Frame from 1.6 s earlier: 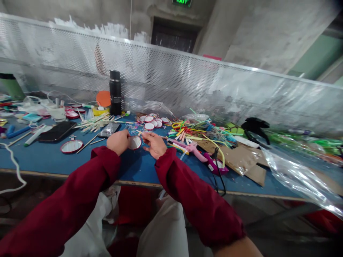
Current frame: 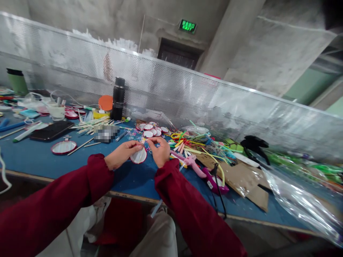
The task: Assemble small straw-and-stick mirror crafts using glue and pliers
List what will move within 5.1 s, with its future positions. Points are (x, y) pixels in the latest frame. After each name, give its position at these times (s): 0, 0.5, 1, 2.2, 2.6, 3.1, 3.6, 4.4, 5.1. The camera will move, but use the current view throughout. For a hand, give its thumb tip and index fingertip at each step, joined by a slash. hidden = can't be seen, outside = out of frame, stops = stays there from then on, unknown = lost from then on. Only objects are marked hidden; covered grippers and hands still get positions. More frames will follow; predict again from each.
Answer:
short pale stick: (144, 141) (144, 140) (143, 140) (143, 139) (143, 140) (143, 139) (139, 136) (137, 135) (136, 137)
left hand: (146, 147)/(143, 149) (145, 147)/(141, 147) (145, 148)/(142, 141) (145, 148)/(143, 141) (145, 147)/(143, 141) (145, 146)/(143, 140) (142, 142)/(139, 136) (132, 132)/(136, 137) (131, 132)/(134, 136)
right hand: (148, 139)/(148, 141) (147, 140)/(147, 141) (148, 140)/(147, 141) (147, 140)/(147, 142) (147, 140)/(147, 141) (147, 140)/(147, 140) (145, 141)/(143, 146) (142, 145)/(143, 150) (141, 146)/(143, 150)

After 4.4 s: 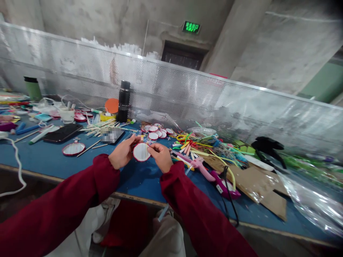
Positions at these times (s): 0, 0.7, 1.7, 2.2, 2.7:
round red-rimmed mirror: (141, 152) (141, 153) (141, 153) (147, 147) (144, 142)
right hand: (148, 147)/(149, 152) (147, 148)/(148, 152) (148, 148)/(149, 152) (153, 144)/(153, 147) (151, 145)/(151, 144)

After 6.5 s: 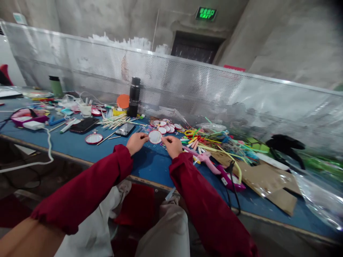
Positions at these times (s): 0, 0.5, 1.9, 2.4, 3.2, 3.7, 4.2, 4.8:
left hand: (150, 138)/(149, 140) (149, 137)/(149, 140) (158, 124)/(157, 127) (155, 123)/(156, 126) (156, 123)/(156, 127) (158, 127)/(156, 129) stops

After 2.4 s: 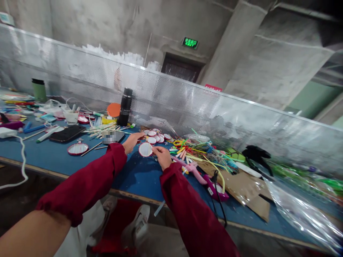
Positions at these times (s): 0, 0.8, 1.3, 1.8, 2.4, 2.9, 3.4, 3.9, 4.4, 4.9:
round red-rimmed mirror: (146, 150) (146, 149) (146, 150) (145, 151) (145, 150) (152, 145) (150, 146) (150, 145) (149, 145) (145, 141)
left hand: (145, 133)/(146, 136) (146, 133)/(146, 137) (148, 137)/(146, 139) (148, 138)/(146, 140) (148, 137)/(146, 140) (150, 141)/(148, 142) unknown
right hand: (152, 148)/(151, 149) (152, 147)/(151, 149) (152, 148)/(151, 150) (151, 148)/(150, 150) (151, 148)/(150, 150) (158, 144)/(156, 145) (155, 145)/(154, 146) (155, 145)/(154, 146) (154, 146)/(154, 146) (160, 140)/(155, 145)

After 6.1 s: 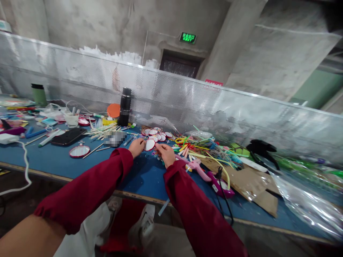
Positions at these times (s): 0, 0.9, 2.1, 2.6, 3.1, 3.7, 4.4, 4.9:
round red-rimmed mirror: (150, 145) (149, 147) (145, 150) (145, 150) (145, 151) (145, 150) (155, 145) (158, 144)
left hand: (147, 143)/(145, 146) (155, 144)/(152, 142) (148, 137)/(147, 139) (148, 138)/(146, 140) (147, 138)/(146, 141) (148, 137)/(146, 140) (147, 136)/(140, 141) (153, 144)/(151, 145)
right hand: (156, 143)/(155, 147) (155, 145)/(154, 147) (152, 148)/(152, 150) (151, 148)/(152, 150) (151, 148)/(151, 150) (151, 148)/(152, 150) (161, 143)/(160, 146) (164, 142)/(163, 146)

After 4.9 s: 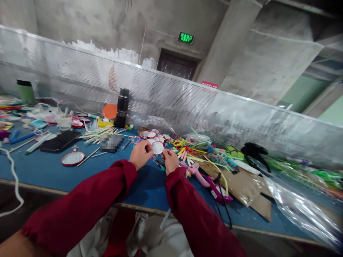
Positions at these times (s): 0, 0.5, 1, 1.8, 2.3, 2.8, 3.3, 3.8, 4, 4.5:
round red-rimmed mirror: (157, 148) (161, 131) (154, 130) (150, 136) stops
teal-handled pliers: hidden (165, 163) (165, 163) (165, 163) (165, 163) (165, 163) (165, 163) (164, 160) (166, 147) (159, 147)
left hand: (153, 149)/(150, 150) (159, 150)/(157, 158) (160, 153)/(157, 160) (158, 156)/(158, 161) (154, 148)/(149, 157) (148, 151)/(146, 151) (144, 156)/(144, 159) (144, 152)/(148, 154) (151, 153)/(153, 154) (154, 150)/(154, 154)
right hand: (163, 147)/(162, 150) (166, 131)/(166, 133) (158, 123)/(159, 123) (158, 162)/(158, 166) (156, 144)/(155, 149) (170, 141)/(167, 146) (166, 148)/(166, 152) (168, 166)/(169, 169) (171, 152)/(171, 160) (160, 149)/(155, 153)

